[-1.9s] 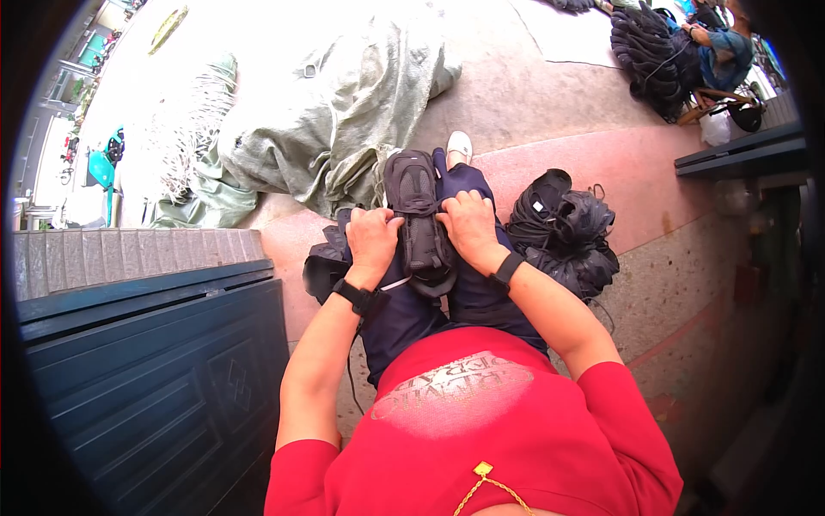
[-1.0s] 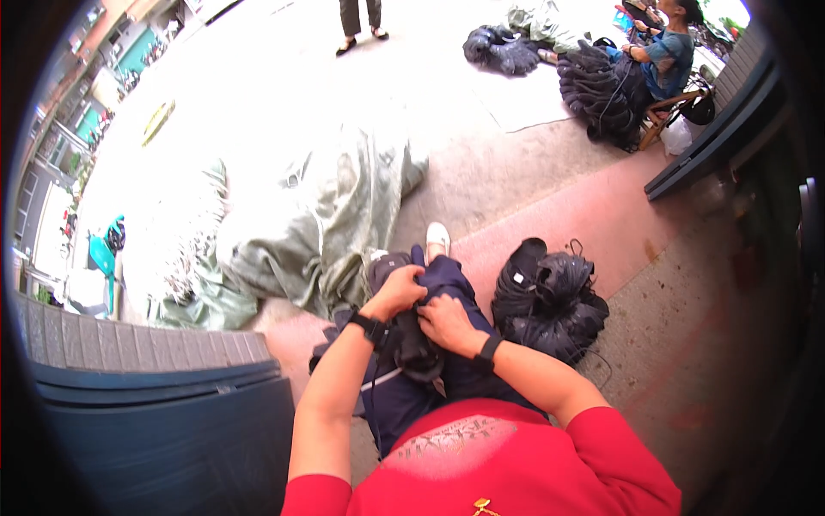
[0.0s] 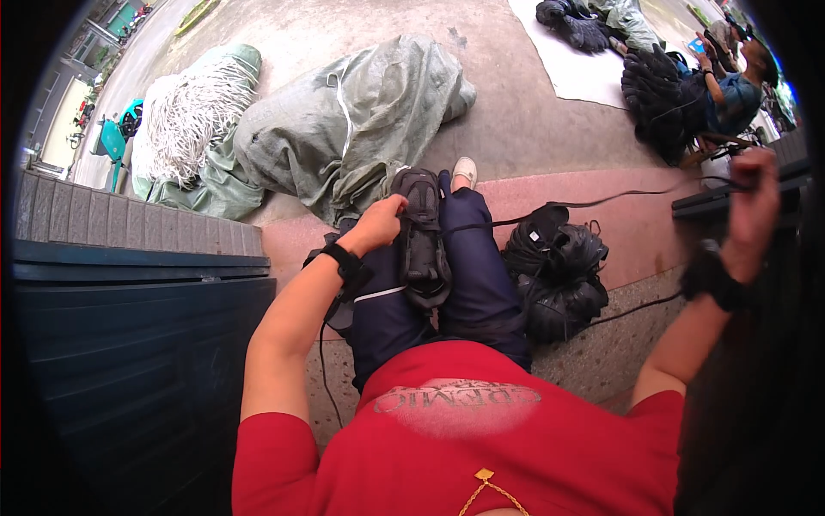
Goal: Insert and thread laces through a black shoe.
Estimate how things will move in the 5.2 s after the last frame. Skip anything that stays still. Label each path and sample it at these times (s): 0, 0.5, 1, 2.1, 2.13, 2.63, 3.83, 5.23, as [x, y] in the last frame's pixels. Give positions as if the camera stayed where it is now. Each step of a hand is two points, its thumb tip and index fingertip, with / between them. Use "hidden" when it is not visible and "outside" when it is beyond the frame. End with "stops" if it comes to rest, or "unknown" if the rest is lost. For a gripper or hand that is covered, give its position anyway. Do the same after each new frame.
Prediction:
black shoelace: [445, 230] [417, 230] [419, 233] [436, 228] [437, 228] [441, 230] [425, 238] [424, 239]
left hand: [395, 217]/[404, 201] [397, 236]/[395, 231] [387, 242]/[382, 239] [405, 219]/[401, 221] [410, 214]/[404, 218] [245, 131]/[242, 148] [406, 255]/[400, 243] [406, 247]/[392, 239]
right hand: [722, 147]/[717, 156] [438, 253]/[449, 252] [447, 253]/[456, 252] unknown

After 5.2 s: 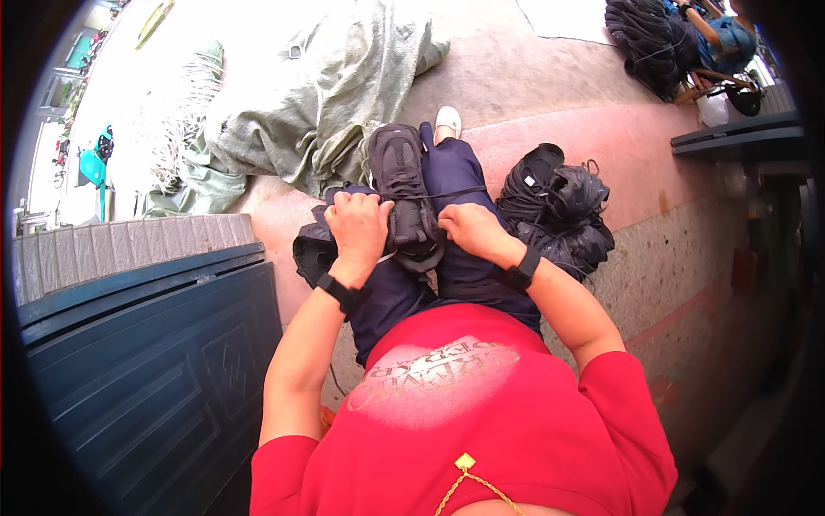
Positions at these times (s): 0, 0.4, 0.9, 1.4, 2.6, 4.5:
black shoelace: [410, 195] [405, 192] [409, 187] [410, 181] [428, 193] [401, 188]
left hand: [391, 207]/[376, 200] [385, 214]/[379, 201] [398, 186]/[393, 184] [408, 172]/[407, 168] [399, 183]/[394, 177] [343, 192]/[341, 194]
right hand: [443, 223]/[446, 223] [431, 195]/[434, 196] [427, 199]/[429, 199] [426, 202]/[432, 196] unknown

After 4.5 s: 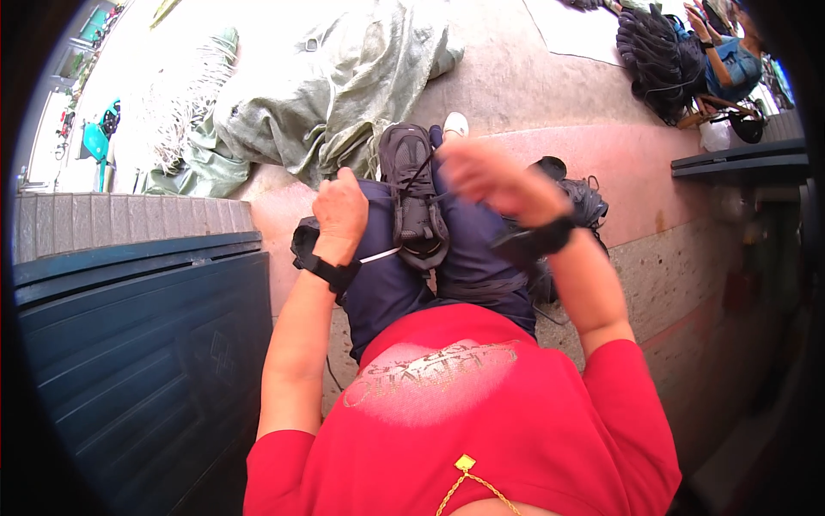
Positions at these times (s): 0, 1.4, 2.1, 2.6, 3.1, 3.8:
left hand: [353, 184]/[351, 186] [83, 145]/[89, 143] [408, 200]/[403, 195] [399, 197]/[396, 194] [411, 205]/[411, 203] [416, 204]/[421, 187]
right hand: [470, 150]/[474, 161] [470, 204]/[467, 197] [434, 239]/[439, 227] [418, 243]/[422, 241] [420, 240]/[425, 240] [431, 213]/[433, 202]

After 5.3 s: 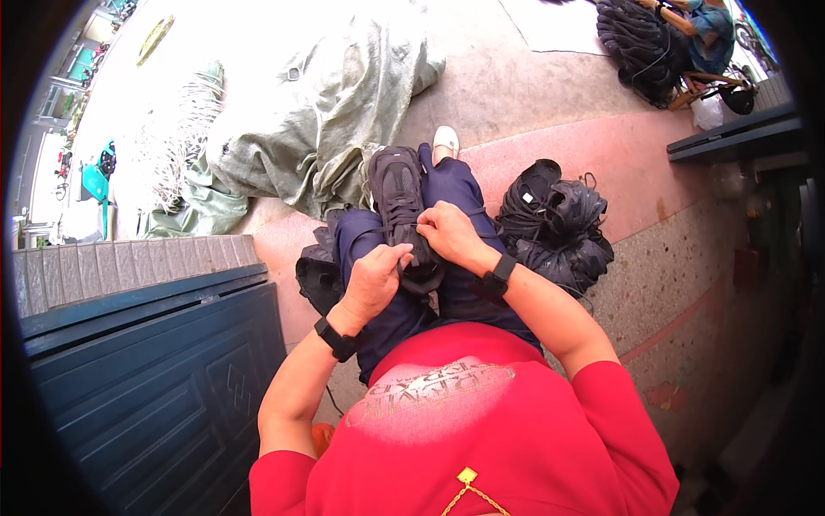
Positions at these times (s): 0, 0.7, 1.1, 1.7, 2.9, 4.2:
left hand: [406, 258]/[409, 247] [414, 258]/[415, 246] [386, 239]/[390, 216] [398, 227]/[402, 225] [243, 234]/[242, 235] [384, 220]/[382, 212]
right hand: [422, 228]/[423, 225] [413, 228]/[411, 230] [419, 222]/[413, 216] [416, 220]/[414, 215] [582, 190]/[579, 188] [439, 220]/[442, 214]

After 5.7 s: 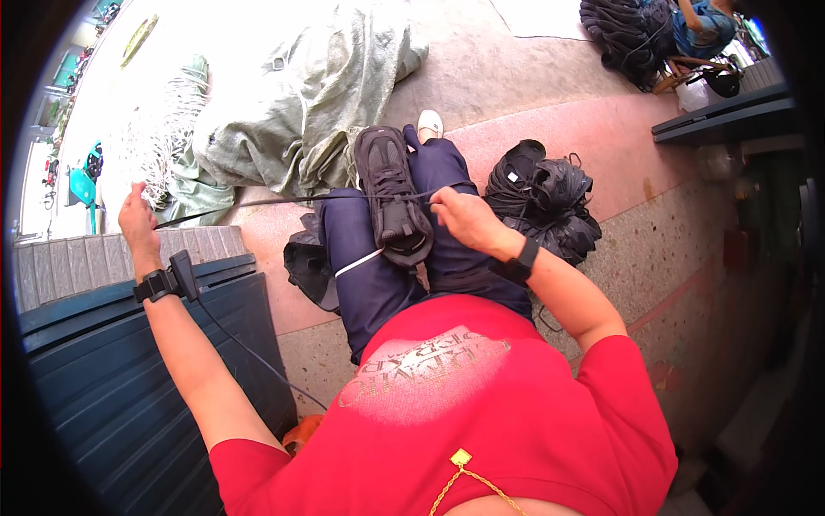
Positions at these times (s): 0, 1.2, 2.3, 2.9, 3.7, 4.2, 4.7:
black shoelace: [393, 193] [393, 189] [408, 171] [414, 198] [388, 187] [413, 189] [393, 190]
left hand: [148, 184]/[155, 181] [377, 210]/[372, 205] [420, 146]/[409, 128] [371, 184]/[377, 170] [343, 200]/[340, 198] [426, 198]/[433, 182] [170, 171]/[172, 173]
right hand: [441, 207]/[439, 203] [415, 208]/[427, 201] [413, 211]/[412, 205] [594, 52]/[573, 65] [421, 123]/[427, 142] outside [582, 63]/[575, 65]

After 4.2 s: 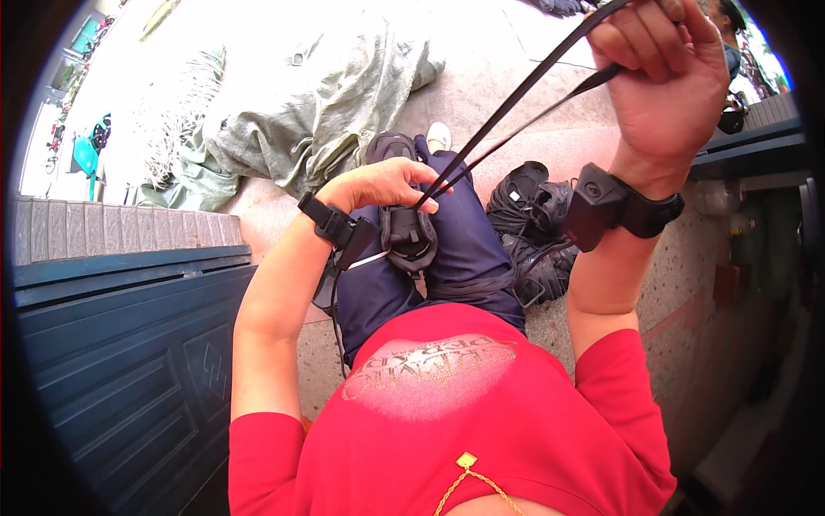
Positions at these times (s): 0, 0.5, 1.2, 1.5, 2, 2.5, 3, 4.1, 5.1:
black shoelace: [432, 191] [405, 193] [400, 201] [399, 197] [402, 195] [404, 196] [413, 194] [422, 205] [415, 201]
left hand: [435, 205]/[443, 191] [181, 150]/[183, 152] [368, 224]/[367, 222] [374, 218]/[373, 219] [384, 221]/[380, 219] [371, 216]/[370, 207] [399, 199]/[396, 195] [377, 211]/[382, 198] [412, 197]/[402, 199]
right hand: [691, 2]/[685, 29] [594, 90]/[587, 92] [427, 214]/[429, 214] [424, 212]/[429, 207] [422, 215]/[431, 211] [440, 207]/[439, 198] [432, 213]/[430, 208] [632, 66]/[611, 59] [418, 227]/[431, 229]

